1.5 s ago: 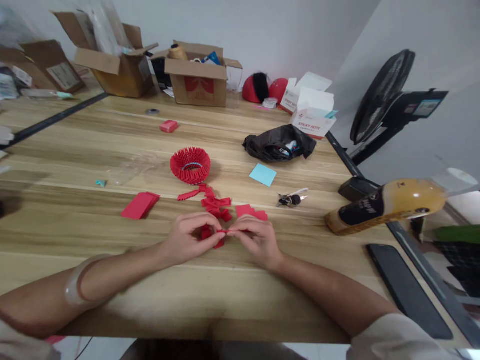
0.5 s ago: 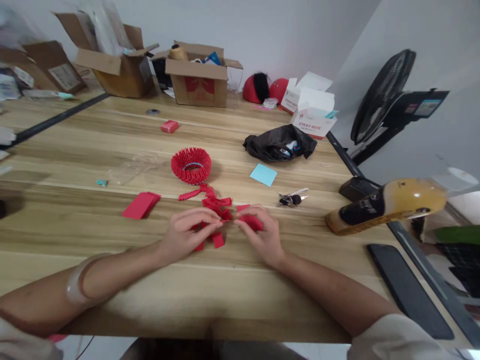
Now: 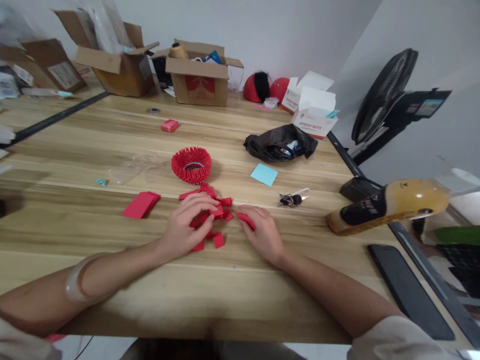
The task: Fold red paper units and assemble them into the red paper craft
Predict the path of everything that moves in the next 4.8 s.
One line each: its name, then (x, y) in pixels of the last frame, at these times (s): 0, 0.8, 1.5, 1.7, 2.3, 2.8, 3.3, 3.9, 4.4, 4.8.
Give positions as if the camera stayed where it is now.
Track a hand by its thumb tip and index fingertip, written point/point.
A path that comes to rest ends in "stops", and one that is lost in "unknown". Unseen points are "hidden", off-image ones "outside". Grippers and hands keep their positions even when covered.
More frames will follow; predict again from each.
red paper piece: hidden hidden (241, 231) (242, 230) (243, 234) (244, 237) (239, 229) (227, 230) stops
small stack of red paper strips: (247, 219) (252, 218) (266, 219) stops
left hand: (214, 217)/(219, 215) (221, 231)/(236, 225) unknown
right hand: (241, 220)/(233, 214) (242, 216)/(239, 215) (227, 238)/(228, 224) (229, 232)/(226, 227) (234, 228)/(230, 228) (246, 219)/(238, 219) (228, 235)/(232, 222) (229, 232)/(232, 231) (230, 234)/(228, 228) (227, 239)/(227, 226)

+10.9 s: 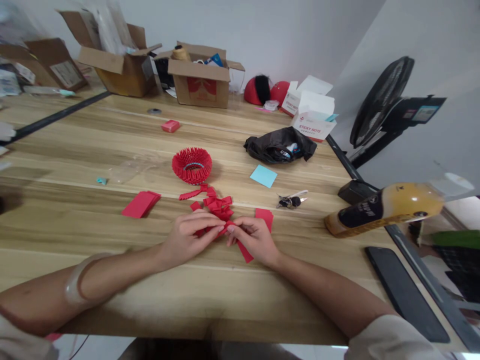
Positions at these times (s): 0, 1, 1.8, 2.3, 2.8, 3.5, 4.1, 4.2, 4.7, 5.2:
left hand: (222, 228)/(226, 227) (223, 230)/(226, 228) (223, 229)/(227, 229) (224, 231)/(227, 230) (223, 229)/(227, 229) (223, 230)/(227, 228) (221, 227)/(226, 220) (221, 228)/(225, 214) (222, 230)/(226, 227) (222, 229)/(226, 224)

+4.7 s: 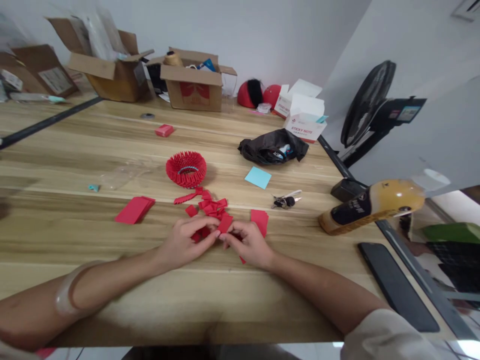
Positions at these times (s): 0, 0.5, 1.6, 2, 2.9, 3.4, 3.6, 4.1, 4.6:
red paper piece: (225, 223) (225, 223) (222, 228) stops
right hand: (220, 237)/(223, 243) (220, 236)/(222, 241) (227, 229)/(228, 231) (225, 233)/(224, 233) (221, 239)/(221, 233) (227, 231)/(228, 227) (226, 232)/(227, 228) (226, 231)/(224, 227) (224, 233)/(221, 227)

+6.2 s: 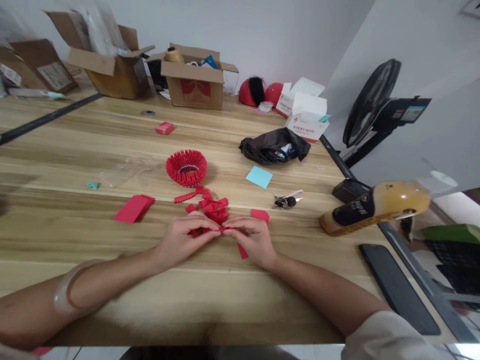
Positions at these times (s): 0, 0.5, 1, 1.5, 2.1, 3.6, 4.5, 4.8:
right hand: (223, 233)/(222, 229) (225, 232)/(224, 232) (227, 233)/(225, 231) (226, 233)/(225, 232) (227, 231)/(226, 231) (228, 231)/(219, 227) (227, 235)/(217, 232) (223, 240)/(215, 236)

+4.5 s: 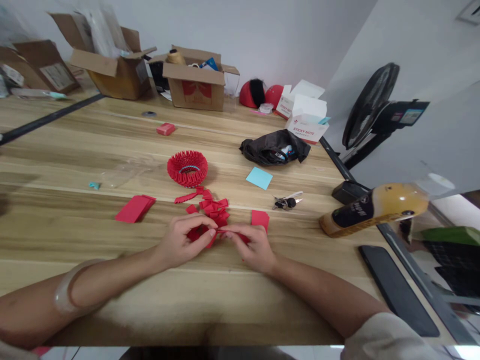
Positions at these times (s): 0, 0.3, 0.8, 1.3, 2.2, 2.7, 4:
red paper piece: (220, 231) (220, 233) (222, 233) (221, 231) (223, 231) (217, 211) hidden
left hand: (213, 230)/(217, 231) (213, 228)/(217, 230) (219, 232)/(223, 233) (217, 230)/(221, 230) (216, 230)/(219, 233) (211, 222)/(216, 217) (216, 231)/(221, 231)
right hand: (227, 236)/(217, 232) (223, 240)/(216, 236) (224, 235)/(219, 228) (226, 232)/(223, 233) (226, 232)/(224, 233) (238, 223)/(231, 215) (246, 229)/(227, 220)

